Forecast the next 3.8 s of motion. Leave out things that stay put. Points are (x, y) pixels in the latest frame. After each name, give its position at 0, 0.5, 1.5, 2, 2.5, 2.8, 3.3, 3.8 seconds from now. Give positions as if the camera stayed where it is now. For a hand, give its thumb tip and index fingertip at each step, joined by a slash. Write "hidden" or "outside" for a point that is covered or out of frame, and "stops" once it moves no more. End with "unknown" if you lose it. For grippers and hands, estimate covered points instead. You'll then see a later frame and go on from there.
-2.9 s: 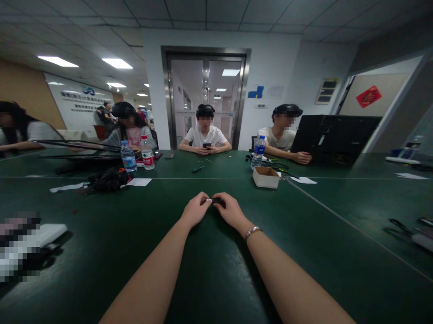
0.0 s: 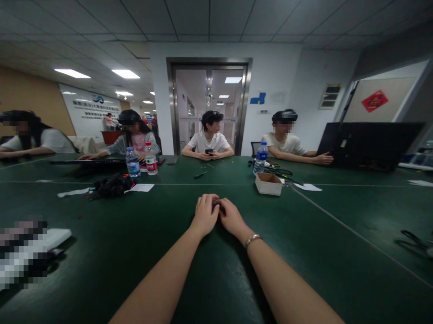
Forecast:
left hand: (215, 206)/(218, 199) (211, 203)/(211, 210) (213, 206)/(213, 207) (212, 204)/(212, 208) (213, 204)/(212, 207) (211, 206)/(212, 205) (211, 205)/(212, 206) (215, 206)/(214, 210)

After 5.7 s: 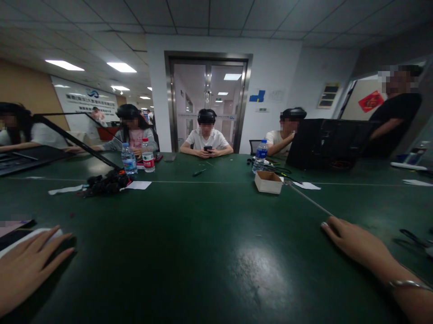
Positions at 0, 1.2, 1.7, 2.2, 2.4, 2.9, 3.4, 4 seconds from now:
right hand: (324, 226)/(327, 233) (283, 214)/(283, 202) (211, 208)/(207, 210) (213, 213)/(208, 206) (215, 213)/(210, 206) (216, 206)/(223, 205) (216, 202)/(218, 199) (214, 208)/(214, 202)

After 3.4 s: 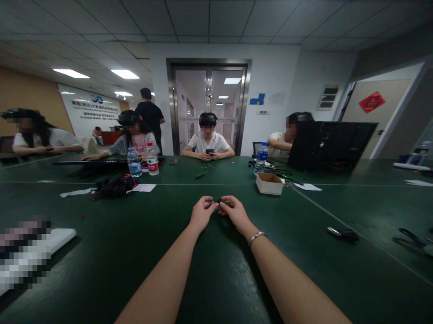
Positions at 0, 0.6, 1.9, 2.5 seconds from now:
left hand: (217, 204)/(216, 201) (216, 203)/(216, 204) (217, 200)/(212, 210) (217, 202)/(215, 203)

